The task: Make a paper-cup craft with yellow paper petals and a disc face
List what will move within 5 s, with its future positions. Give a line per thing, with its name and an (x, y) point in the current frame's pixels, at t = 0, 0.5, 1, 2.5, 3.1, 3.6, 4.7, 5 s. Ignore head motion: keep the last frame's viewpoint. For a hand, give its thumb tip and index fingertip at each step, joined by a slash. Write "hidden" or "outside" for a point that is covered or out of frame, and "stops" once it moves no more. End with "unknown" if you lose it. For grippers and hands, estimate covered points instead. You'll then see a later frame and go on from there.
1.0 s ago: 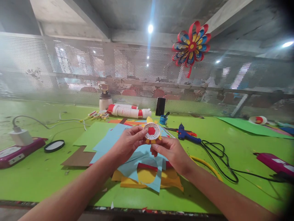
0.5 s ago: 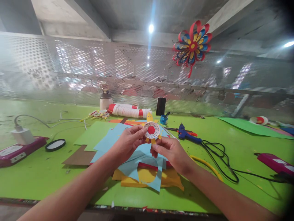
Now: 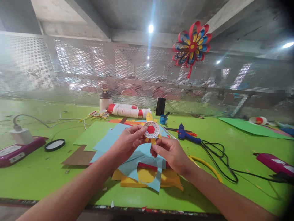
paper-cup craft with disc face and yellow petals: (151, 130) (152, 130) (152, 131) (160, 145) (162, 148) (162, 150) (149, 128) (151, 130)
left hand: (147, 128)/(148, 134) (148, 128)/(150, 134) (149, 129)/(150, 135) (156, 141)/(157, 146) (157, 145)/(158, 148) (159, 146)/(159, 150) (146, 126)/(149, 130) (148, 128)/(150, 132)
right hand: (152, 146)/(155, 152) (153, 145)/(153, 152) (153, 144)/(154, 152) (165, 131)/(163, 134) (164, 133)/(165, 137) (164, 131)/(165, 137) (156, 138)/(154, 141) (153, 142)/(154, 146)

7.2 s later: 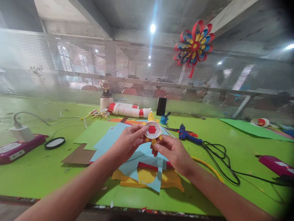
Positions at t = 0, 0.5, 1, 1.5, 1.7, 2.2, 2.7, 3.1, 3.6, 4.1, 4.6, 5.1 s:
paper-cup craft with disc face and yellow petals: (153, 130) (152, 130) (150, 129) (152, 131) (152, 131) (152, 131) (153, 131) (152, 131) (152, 130) (152, 131) (162, 149) (162, 150)
left hand: (148, 127)/(151, 133) (149, 127)/(151, 133) (146, 126)/(150, 130) (148, 128)/(151, 133) (149, 128)/(151, 133) (149, 128)/(150, 133) (150, 128)/(151, 134) (150, 127)/(150, 134) (149, 127)/(151, 133) (149, 128)/(152, 133) (158, 144)/(159, 149) (158, 145)/(159, 149)
right hand: (153, 145)/(155, 150) (154, 147)/(156, 150) (157, 149)/(156, 152) (152, 147)/(154, 153) (152, 147)/(153, 153) (152, 148)/(154, 153) (152, 147)/(154, 154) (152, 147)/(154, 153) (152, 147)/(154, 153) (160, 142)/(159, 146) (165, 133)/(165, 136) (169, 127)/(167, 134)

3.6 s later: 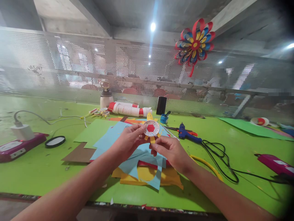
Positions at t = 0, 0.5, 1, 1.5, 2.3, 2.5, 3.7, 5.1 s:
paper-cup craft with disc face and yellow petals: (151, 128) (151, 130) (161, 147) (161, 148) (148, 126) (149, 128) (150, 129) (148, 130)
left hand: (149, 125)/(151, 132) (149, 126)/(151, 131) (158, 143)/(158, 148) (158, 143)/(158, 148) (146, 123)/(149, 129) (147, 124)/(149, 130) (148, 126)/(152, 131) (147, 126)/(149, 130)
right hand: (152, 146)/(154, 151) (160, 141)/(158, 144) (165, 132)/(165, 135) (169, 126)/(166, 133) (159, 133)/(158, 138) (153, 141)/(150, 143) (152, 142)/(153, 149) (158, 142)/(156, 148)

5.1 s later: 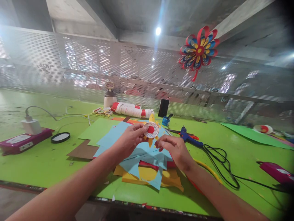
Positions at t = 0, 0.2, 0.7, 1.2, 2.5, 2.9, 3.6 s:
paper-cup craft with disc face and yellow petals: (151, 130) (154, 134) (153, 138) (151, 140) (151, 142) (151, 142) (137, 125)
left hand: (150, 126)/(152, 130) (153, 131)/(155, 134) (154, 134)/(154, 135) (153, 137)/(153, 139) (155, 139)/(155, 140) (153, 139)/(154, 139) (138, 125)/(136, 126)
right hand: (160, 142)/(159, 148) (163, 137)/(161, 142) (166, 134)/(163, 134) (166, 133)/(164, 131) (163, 138)/(161, 134) (164, 138)/(161, 133) (159, 139)/(157, 138)

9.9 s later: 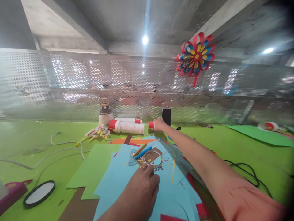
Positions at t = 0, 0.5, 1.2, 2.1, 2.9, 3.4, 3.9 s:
right hand: (153, 126)/(154, 123) (146, 124)/(147, 122) (141, 127)/(142, 127) (142, 126)/(142, 125) (142, 122)/(144, 121) unknown

